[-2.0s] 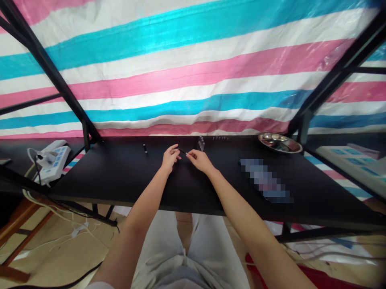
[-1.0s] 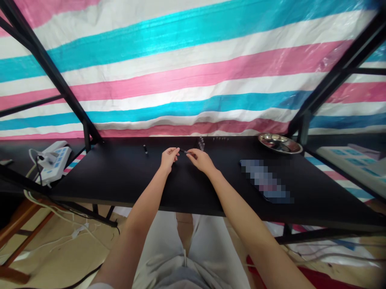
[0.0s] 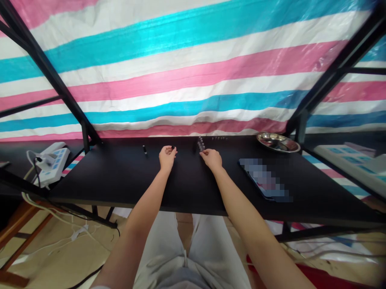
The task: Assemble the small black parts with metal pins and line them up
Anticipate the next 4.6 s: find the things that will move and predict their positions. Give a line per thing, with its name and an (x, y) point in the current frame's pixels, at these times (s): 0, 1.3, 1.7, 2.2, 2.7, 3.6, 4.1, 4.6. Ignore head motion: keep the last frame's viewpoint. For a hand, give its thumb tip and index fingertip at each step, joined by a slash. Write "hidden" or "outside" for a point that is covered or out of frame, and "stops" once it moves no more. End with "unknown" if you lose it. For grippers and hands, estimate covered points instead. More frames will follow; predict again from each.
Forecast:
small black tube part: (173, 150) (193, 152) (194, 152) hidden hidden hidden hidden hidden
small black tube part: (145, 149) (145, 149) (145, 149) (145, 149) (145, 149) (149, 151) (182, 150) (179, 151)
metal pin: (145, 153) (145, 153) (145, 153) (145, 153) (145, 153) (169, 153) (184, 153) (184, 156)
left hand: (177, 148)/(172, 148) (196, 152)/(196, 152) (196, 153)/(195, 153) (194, 154)/(192, 152) (164, 151)/(146, 143) (157, 151)/(147, 148) (178, 152)/(179, 147) (180, 149)/(180, 147)
right hand: (201, 153)/(201, 154) (201, 154)/(201, 153) (201, 153)/(201, 153) (201, 154)/(202, 153) (200, 151)/(205, 150) (202, 146)/(203, 154) (185, 153)/(184, 154) (185, 159)/(185, 159)

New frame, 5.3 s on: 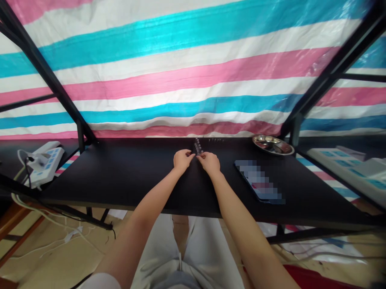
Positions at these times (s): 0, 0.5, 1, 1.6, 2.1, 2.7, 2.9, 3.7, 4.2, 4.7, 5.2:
small black tube part: (191, 153) (191, 155) (191, 156) (189, 156) (187, 156) (183, 152) (183, 152) (180, 152) (182, 153) (183, 150) (140, 146)
metal pin: (198, 155) (199, 156) (199, 157) (199, 157) (199, 157) (192, 153) (191, 153) (191, 155) (187, 154) (186, 152) (168, 152)
left hand: (194, 154)/(192, 152) (195, 155)/(193, 153) (186, 160)/(184, 152) (194, 161)/(195, 149) (188, 157)/(189, 156) (185, 154)/(184, 151) (184, 152)/(182, 150) (185, 153)/(180, 149) (187, 154)/(181, 150) (188, 155)/(181, 150) (146, 151)/(141, 146)
right hand: (198, 157)/(199, 158) (197, 160)/(199, 158) (197, 160)/(200, 158) (197, 160)/(199, 158) (196, 160)/(199, 158) (194, 159)/(192, 160) (194, 159)/(192, 160) (192, 159)/(190, 158) (189, 158)/(187, 154) (187, 160)/(185, 151) (186, 160)/(184, 152)

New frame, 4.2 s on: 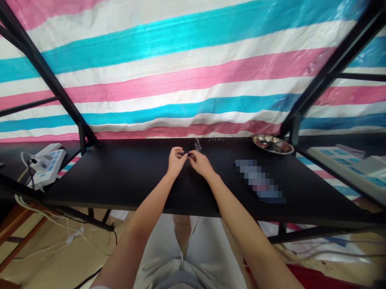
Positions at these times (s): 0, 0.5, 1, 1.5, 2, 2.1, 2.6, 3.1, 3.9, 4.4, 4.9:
metal pin: (199, 152) (199, 152) (199, 152) (199, 152) (199, 152) (199, 152) (199, 152) (200, 154) (198, 154) (188, 156) (188, 157)
small black tube part: (182, 153) (183, 150) (141, 147) (136, 150) (141, 149) stops
metal pin: (188, 154) (187, 152) (169, 153) (154, 153) (142, 153) stops
left hand: (187, 155)/(181, 150) (189, 155)/(181, 151) (147, 152)/(142, 147) (138, 155)/(135, 150) (143, 153)/(140, 148) (144, 154)/(139, 148) (180, 160)/(186, 149) (188, 156)/(194, 152) (181, 156)/(176, 155) (181, 155)/(174, 151) (184, 157)/(179, 152)
right hand: (189, 158)/(188, 154) (187, 160)/(185, 152) (187, 160)/(184, 153) (188, 158)/(185, 152) (197, 151)/(195, 148) (203, 149)/(202, 146) (202, 157)/(203, 155) (200, 157)/(202, 155) (198, 155)/(199, 156) (189, 160)/(190, 161) (191, 161)/(192, 162)

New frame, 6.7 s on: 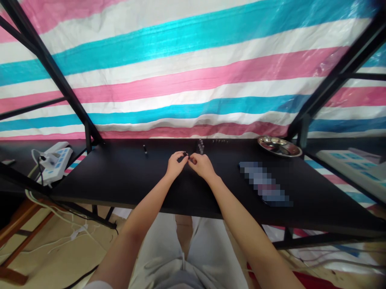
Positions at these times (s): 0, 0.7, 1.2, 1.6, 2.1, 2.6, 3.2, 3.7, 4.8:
small black tube part: (183, 157) (181, 155) (166, 144) (151, 147) stops
metal pin: (188, 157) (185, 159) (168, 148) (151, 151) stops
left hand: (187, 157)/(188, 156) (182, 157)/(183, 155) (166, 144)/(165, 143) (150, 145)/(150, 145) (147, 145)/(149, 145) (148, 146)/(149, 146) (182, 154)/(188, 144) (195, 156)/(198, 147) (181, 153)/(177, 152)
right hand: (189, 160)/(190, 162) (186, 162)/(187, 162) (186, 162)/(185, 161) (186, 163)/(185, 161) (186, 163)/(185, 161) (186, 163)/(185, 162) (201, 157)/(201, 159) (202, 157)/(203, 155) (196, 157)/(197, 152)

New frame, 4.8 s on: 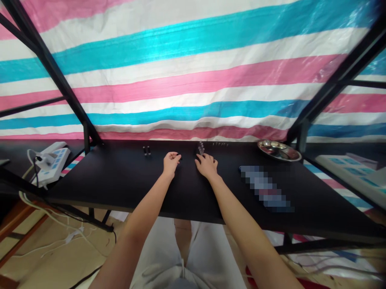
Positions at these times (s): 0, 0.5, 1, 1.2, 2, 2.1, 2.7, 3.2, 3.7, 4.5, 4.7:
small black tube part: (177, 156) (178, 155) (181, 153) (182, 153) (182, 154) (182, 154) (186, 154) (188, 154) (188, 156) (186, 156) (170, 147)
metal pin: (201, 155) (196, 154) (192, 155) (191, 154) (190, 155) (190, 155) (192, 154) (194, 155) (192, 157) (188, 160) (171, 151)
left hand: (181, 155)/(177, 155) (181, 154)/(177, 154) (182, 154)/(177, 153) (182, 154)/(178, 153) (181, 153)/(178, 153) (181, 153)/(178, 153) (183, 152)/(182, 153) (186, 154)/(184, 154) (188, 156)/(185, 155) (184, 150)/(182, 149) (169, 146)/(169, 143)
right hand: (196, 160)/(197, 155) (194, 163)/(194, 159) (197, 155)/(196, 154) (197, 153)/(196, 153) (197, 152)/(197, 154) (197, 152)/(197, 154) (196, 153)/(196, 154) (196, 153)/(196, 154) (194, 155)/(193, 157) (189, 159)/(187, 159) (188, 160)/(186, 160)

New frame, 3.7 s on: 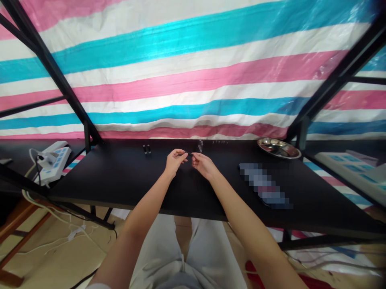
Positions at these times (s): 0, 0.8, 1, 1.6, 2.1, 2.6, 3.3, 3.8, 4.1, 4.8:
small black tube part: (188, 154) (185, 154) (169, 145) (154, 148) stops
metal pin: (192, 155) (187, 158) (171, 149) (154, 151) stops
small black tube part: hidden hidden hidden hidden hidden hidden hidden (189, 152) (177, 151) (176, 152)
left hand: (188, 154)/(184, 153) (183, 148)/(181, 147) (169, 144)/(168, 142) (153, 147)/(154, 146) (151, 147)/(153, 146) (155, 145)/(156, 142) (188, 155)/(196, 144) (190, 155)/(191, 153) (178, 151)/(176, 152) (178, 152)/(175, 152)
right hand: (193, 154)/(193, 155) (188, 157)/(187, 157) (188, 158)/(186, 158) (187, 158)/(186, 159) (187, 159)/(185, 160) (188, 159)/(187, 160) (195, 159)/(199, 152) unknown

